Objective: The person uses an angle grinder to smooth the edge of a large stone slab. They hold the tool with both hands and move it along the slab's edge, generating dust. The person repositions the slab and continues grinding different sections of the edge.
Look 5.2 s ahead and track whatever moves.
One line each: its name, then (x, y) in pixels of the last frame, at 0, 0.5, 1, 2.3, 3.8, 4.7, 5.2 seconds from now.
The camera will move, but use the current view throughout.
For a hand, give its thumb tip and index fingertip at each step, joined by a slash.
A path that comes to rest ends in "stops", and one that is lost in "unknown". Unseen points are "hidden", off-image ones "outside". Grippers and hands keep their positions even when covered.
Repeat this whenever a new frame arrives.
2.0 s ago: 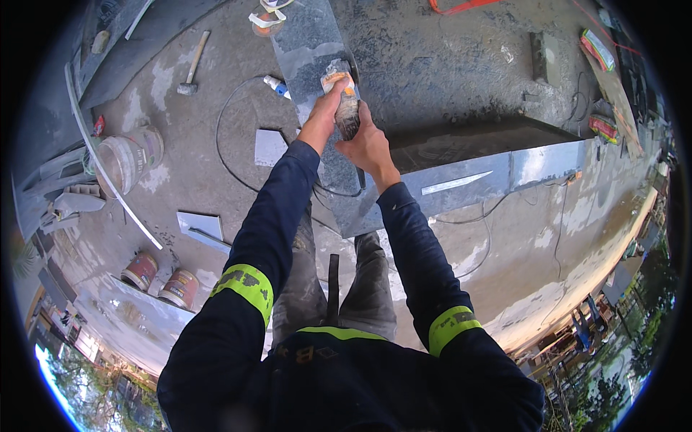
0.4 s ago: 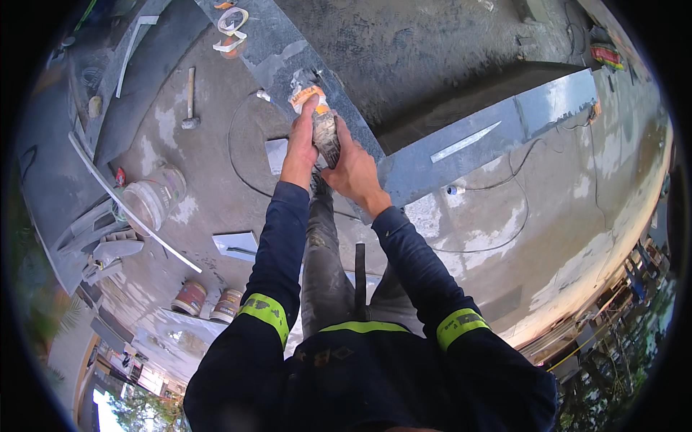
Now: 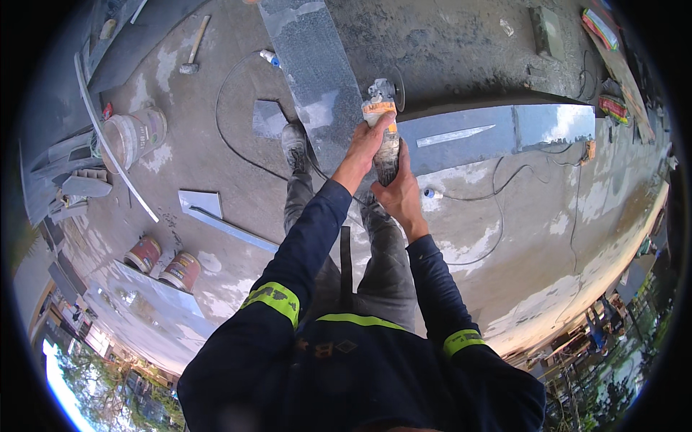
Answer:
orange and grey angle grinder: (383, 127) (342, 87) (338, 80) (338, 87) (341, 95) (344, 101) (345, 105)
left hand: (390, 112)/(389, 116) (345, 67)/(348, 74) (339, 60)/(342, 68) (338, 68)/(341, 76) (338, 76)/(343, 82) (339, 82)/(343, 88) (341, 84)/(345, 90)
right hand: (377, 181)/(404, 140) (340, 137)/(366, 94) (334, 124)/(358, 85) (336, 131)/(360, 89) (339, 140)/(361, 100) (342, 147)/(364, 106) (343, 150)/(366, 110)

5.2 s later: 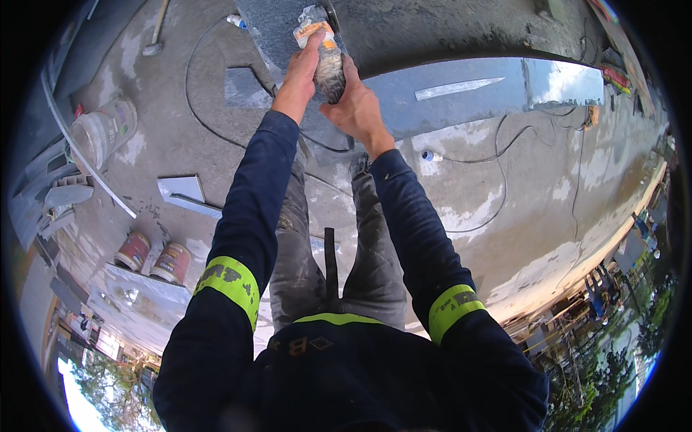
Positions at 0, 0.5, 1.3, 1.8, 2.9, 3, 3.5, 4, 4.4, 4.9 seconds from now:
orange and grey angle grinder: (324, 54) (323, 52) (327, 60) (329, 65) (332, 70) (332, 70) (333, 72) stops
left hand: (318, 32)/(324, 41) (319, 30)/(325, 39) (321, 38)/(327, 47) (323, 41)/(329, 50) (326, 46)/(333, 57) (327, 46)/(333, 57) (328, 48)/(333, 60) stops
right hand: (325, 106)/(350, 57) (325, 105)/(349, 54) (328, 114)/(352, 64) (330, 119)/(353, 65) (334, 123)/(356, 72) (334, 123)/(356, 72) (335, 126)/(356, 75) (336, 129)/(357, 77) stops

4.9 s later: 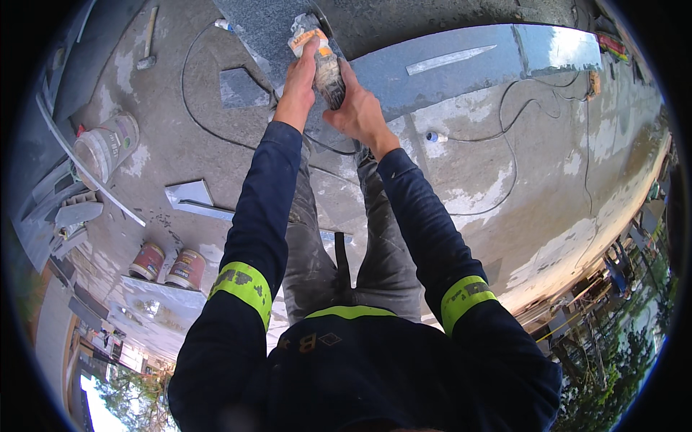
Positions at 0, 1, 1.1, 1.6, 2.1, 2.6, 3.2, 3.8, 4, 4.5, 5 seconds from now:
orange and grey angle grinder: (322, 60) (324, 69) (325, 69) (327, 68) (329, 72) (331, 75) (333, 77) (336, 80) (335, 81) stops
left hand: (314, 38)/(324, 50) (316, 50)/(323, 58) (316, 47)/(326, 59) (316, 50)/(324, 58) (319, 51)/(329, 60) (322, 54)/(330, 63) (324, 57)/(334, 66) (325, 63)/(333, 71) stops
right hand: (331, 113)/(344, 61) (332, 122)/(349, 70) (333, 122)/(349, 70) (335, 122)/(350, 69) (337, 126)/(353, 73) (338, 128)/(354, 75) (341, 132)/(357, 78) (344, 135)/(360, 82) (344, 135)/(360, 82) (346, 140)/(362, 86) (347, 141)/(363, 88)

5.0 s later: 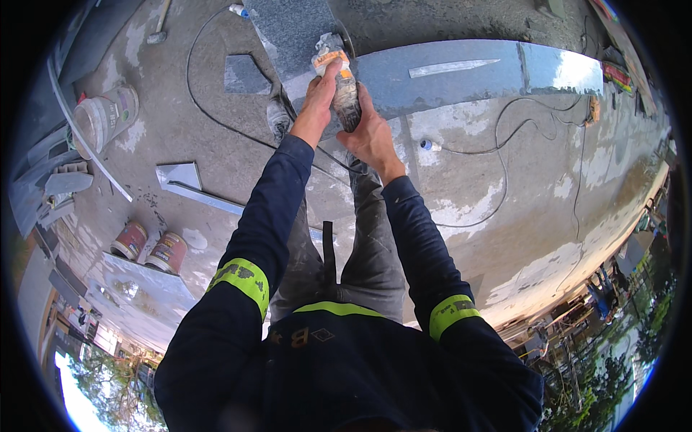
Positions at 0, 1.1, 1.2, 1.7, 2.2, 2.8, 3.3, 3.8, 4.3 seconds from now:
orange and grey angle grinder: (342, 80) (321, 36) (314, 23) (330, 54) (354, 69) (330, 57) (315, 20) outside outside
left hand: (333, 61)/(341, 71) (316, 15)/(323, 29) (311, 1)/(318, 17) (324, 37)/(332, 52) (347, 49)/(353, 65) (327, 36)/(336, 54) (313, 3)/(325, 22) outside outside
right hand: (342, 134)/(365, 85) (323, 82)/(346, 36) (315, 67)/(339, 22) (331, 103)/(356, 54) (353, 124)/(380, 70) (330, 106)/(355, 56) (311, 61)/(338, 14) outside (284, 6)/outside

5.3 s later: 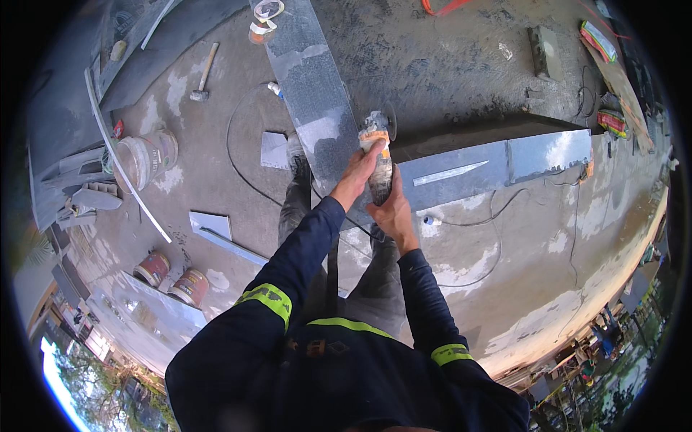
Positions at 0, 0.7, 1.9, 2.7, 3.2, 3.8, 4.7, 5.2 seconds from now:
orange and grey angle grinder: (378, 154) (352, 143) (334, 109) (329, 94) (325, 85) (329, 91) (427, 248) (371, 273)
left hand: (381, 139)/(382, 146) (351, 129)/(358, 137) (332, 88)/(343, 96) (327, 75)/(339, 83) (324, 65)/(335, 72) (329, 71)/(339, 81) (441, 249)/(432, 236) (379, 271)/(378, 258)
right hand: (371, 204)/(398, 166) (353, 191)/(372, 147) (328, 145)/(350, 103) (323, 130)/(346, 90) (319, 120)/(342, 80) (323, 128)/(349, 89) (407, 302)/(419, 277) (363, 321)/(381, 295)

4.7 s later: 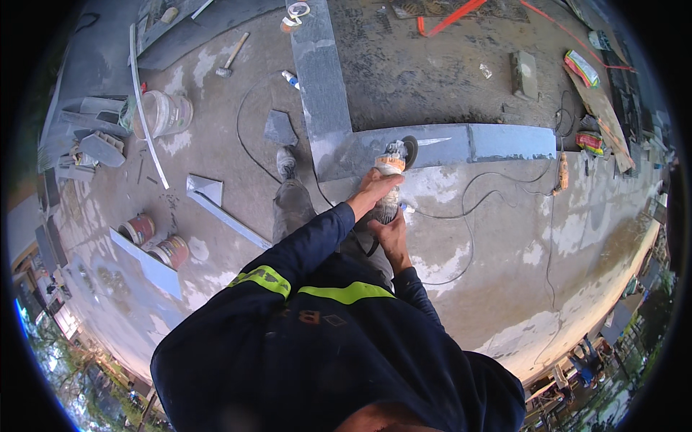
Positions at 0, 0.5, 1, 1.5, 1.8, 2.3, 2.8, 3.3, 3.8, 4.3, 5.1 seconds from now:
orange and grey angle grinder: (390, 177) (342, 189) (230, 213) (226, 237) (252, 229) (296, 205) (338, 163) (410, 134) (404, 116) (394, 102) (328, 47)
left hand: (401, 179)/(396, 174) (348, 186)/(349, 184) (240, 207)/(246, 206) (233, 229)/(242, 229) (259, 223)/(265, 221) (311, 205)/(306, 199) (318, 225)/(334, 241) (288, 191)/(290, 191) (313, 148)/(312, 148) (319, 127)/(316, 125) (333, 35)/(327, 37)
right hand: (371, 220)/(383, 205) (330, 235)/(349, 216) (247, 253)/(255, 221) (253, 270)/(250, 234) (277, 266)/(276, 229) (309, 254)/(315, 226) (329, 211)/(336, 191) (393, 169)/(401, 156) (396, 143)/(400, 132) (383, 124)/(388, 117) (321, 72)/(338, 57)

